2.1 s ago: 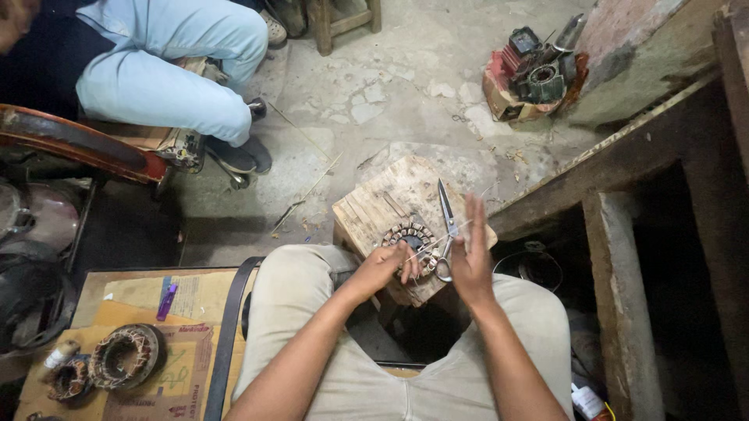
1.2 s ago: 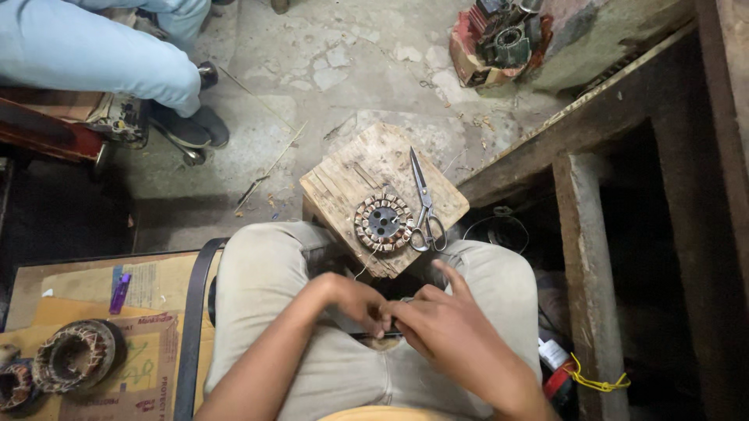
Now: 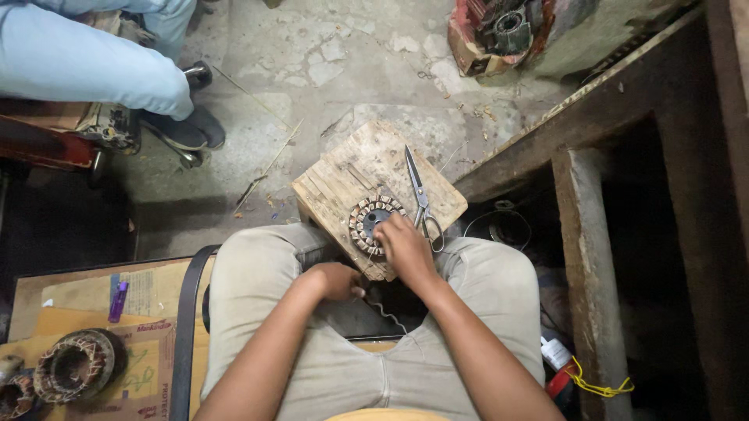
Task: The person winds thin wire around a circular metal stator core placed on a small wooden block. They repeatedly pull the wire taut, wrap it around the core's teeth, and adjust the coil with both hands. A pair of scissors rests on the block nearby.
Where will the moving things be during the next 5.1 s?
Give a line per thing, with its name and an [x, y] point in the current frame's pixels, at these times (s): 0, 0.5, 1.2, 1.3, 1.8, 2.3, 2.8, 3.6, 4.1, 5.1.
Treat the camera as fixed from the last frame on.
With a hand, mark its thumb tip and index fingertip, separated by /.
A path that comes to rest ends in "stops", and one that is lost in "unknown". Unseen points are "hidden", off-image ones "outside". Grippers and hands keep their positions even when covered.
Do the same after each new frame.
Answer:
thin white thread: [380, 308] [389, 319] [390, 311] [388, 312] [387, 321] [385, 320] [385, 317] [379, 306] [340, 194] [357, 262]
left hand: [360, 295]/[357, 289] [369, 248]/[361, 245] [378, 236]/[369, 235] [373, 232]/[370, 235] [374, 260]/[373, 234] [376, 224]/[374, 228] [377, 243]/[364, 217] [344, 204]/[352, 222] [291, 184]/[302, 202] [363, 316]/[364, 316]
right hand: [378, 235]/[380, 233] [379, 238]/[375, 234] [384, 234]/[381, 227] [381, 242]/[379, 231] [381, 240]/[376, 233] [387, 238]/[385, 220] [382, 236]/[382, 230] [373, 241]/[381, 238] [463, 192]/[440, 205] [394, 325]/[392, 325]

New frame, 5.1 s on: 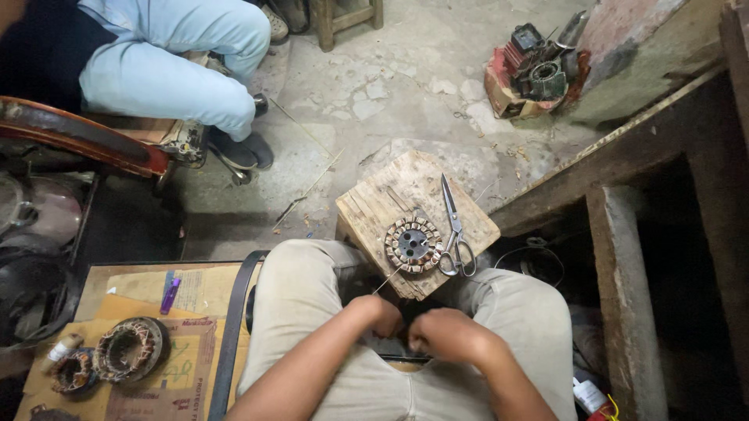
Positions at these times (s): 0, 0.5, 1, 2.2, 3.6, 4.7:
thin white thread: [385, 282] [384, 283] [405, 269] [409, 259] hidden hidden
left hand: [386, 338]/[387, 339] [393, 334]/[392, 329] [398, 259]/[396, 252] [406, 260]/[402, 256] [402, 265]/[398, 259] [407, 270]/[403, 265]
right hand: [421, 344]/[418, 344] [427, 332]/[418, 330] [425, 324]/[425, 318] [422, 261]/[415, 258] [423, 253]/[424, 232] [424, 258]/[423, 245]

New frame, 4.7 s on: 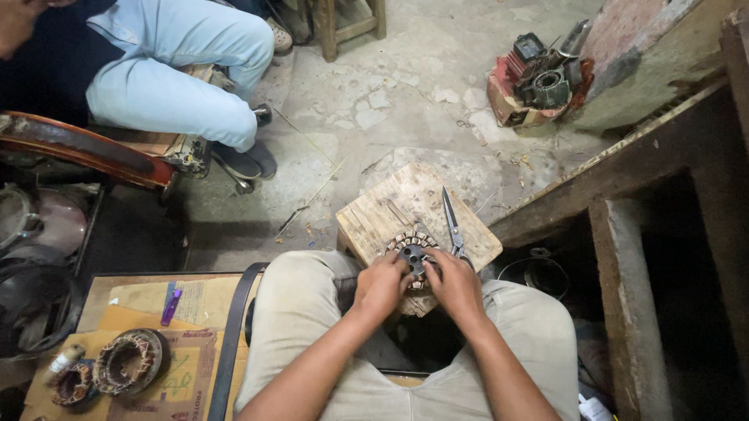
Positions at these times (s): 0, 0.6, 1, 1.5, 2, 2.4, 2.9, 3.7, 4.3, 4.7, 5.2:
thin white thread: hidden hidden hidden hidden [413, 263] [408, 254] [419, 253] [404, 258] [380, 291] [391, 290] [396, 291]
left hand: [409, 277]/[404, 272] [410, 275]/[405, 273] [414, 287]/[405, 276] [415, 270]/[409, 260] [419, 276]/[409, 262] [400, 243]/[401, 246] [407, 265]/[398, 245] [346, 228]/[365, 239] [417, 336]/[410, 338] [388, 346]/[388, 343] [408, 331]/[411, 333]
right hand: [426, 265]/[425, 251] [417, 284]/[414, 271] [417, 276]/[418, 269] [420, 269]/[417, 259] [427, 258]/[426, 251] [416, 258]/[417, 244] [439, 243]/[436, 239] [429, 252]/[427, 249] [422, 348]/[415, 332] [429, 305]/[432, 295] [399, 290]/[430, 234]

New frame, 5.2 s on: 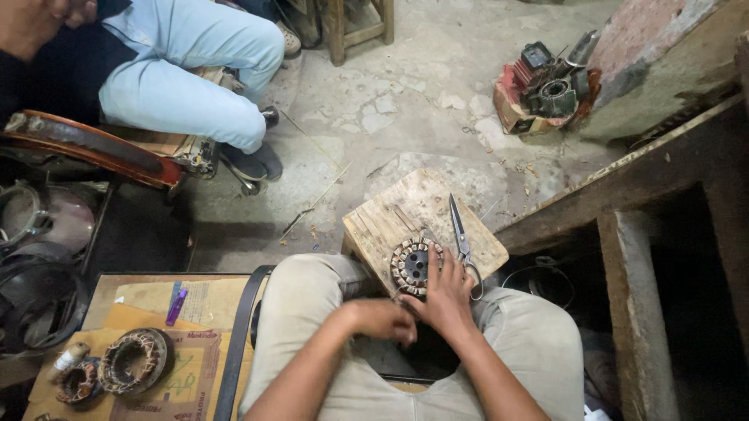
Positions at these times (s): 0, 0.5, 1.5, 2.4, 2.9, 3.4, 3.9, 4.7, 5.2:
thin white thread: [399, 299] hidden hidden hidden hidden [431, 261] stops
metal scissors: [462, 244] [462, 244] [462, 244] [462, 244] [462, 244] [462, 244] [466, 240] [458, 228] [458, 228]
left hand: [411, 341]/[414, 342] [401, 262]/[397, 255] [407, 252]/[375, 195] [417, 287]/[415, 275] [421, 288]/[418, 274] [419, 281]/[414, 274] [416, 276]/[414, 263] [416, 274]/[414, 269] [412, 263]/[405, 258]
right hand: [402, 299]/[434, 244] [412, 298]/[432, 238] [422, 281]/[424, 274] [427, 283]/[429, 277] [429, 272]/[431, 267] [444, 272]/[449, 256] [459, 283]/[469, 246] [444, 267]/[445, 255] [440, 268]/[442, 256]

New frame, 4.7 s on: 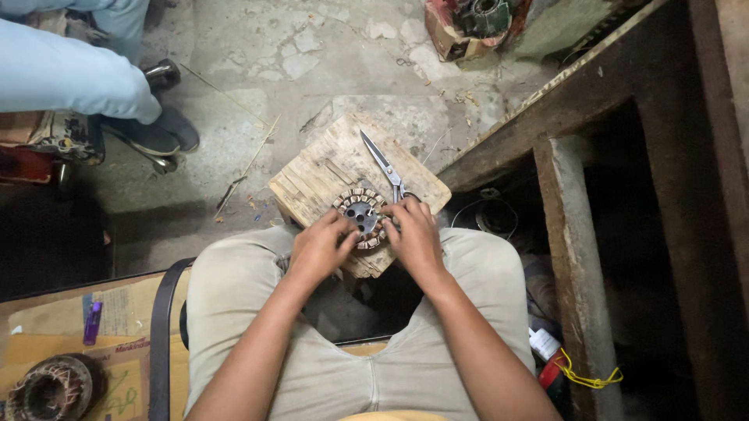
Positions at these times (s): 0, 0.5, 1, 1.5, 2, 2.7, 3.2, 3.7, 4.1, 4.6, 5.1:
thin white thread: [371, 213] [372, 214] [371, 213] hidden hidden [330, 218] [382, 222] [374, 270] [347, 266] [352, 264] [354, 262]
round stator core with copper coils: [362, 218] [364, 216] [363, 217] [365, 215] [356, 216] [333, 215] [353, 231] stops
left hand: [355, 236]/[354, 231] [350, 224]/[343, 220] [364, 237]/[357, 236] [366, 239]/[356, 239] [357, 226]/[346, 217] [306, 207]/[319, 208] [345, 224]/[345, 203] [379, 258]/[384, 255] [373, 338]/[364, 337] [371, 321]/[363, 317] [371, 298]/[388, 277]
right hand: [384, 224]/[383, 211] [379, 225]/[380, 213] [377, 227]/[378, 215] [368, 232]/[370, 225] [358, 227]/[349, 200] [339, 231]/[354, 203] [377, 245]/[370, 241] [361, 330]/[353, 308] [450, 230]/[427, 209] [403, 210]/[402, 189] [396, 234]/[443, 178]

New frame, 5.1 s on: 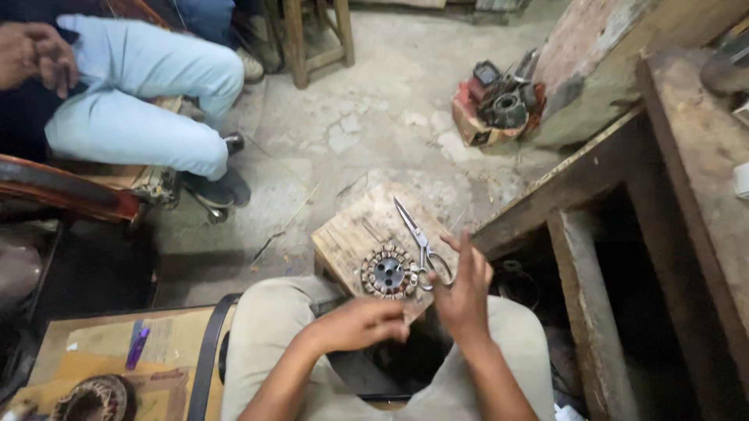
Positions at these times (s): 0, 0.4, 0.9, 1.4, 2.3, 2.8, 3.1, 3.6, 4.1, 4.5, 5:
left hand: [401, 330]/[417, 314] [376, 256]/[375, 214] [408, 365]/[378, 350] [319, 228]/[229, 219] [383, 227]/[322, 182] [392, 279]/[387, 271] [395, 284]/[387, 270] [396, 278]/[389, 272] stops
right hand: [428, 271]/[472, 226] [515, 287]/[628, 215] [424, 307]/[493, 255] [570, 278]/[664, 279] [528, 252]/[638, 231] [410, 263]/[409, 258] [397, 273]/[397, 270] [397, 273]/[396, 269] [493, 244]/[554, 149] [395, 295]/[400, 276] [399, 281]/[401, 273]

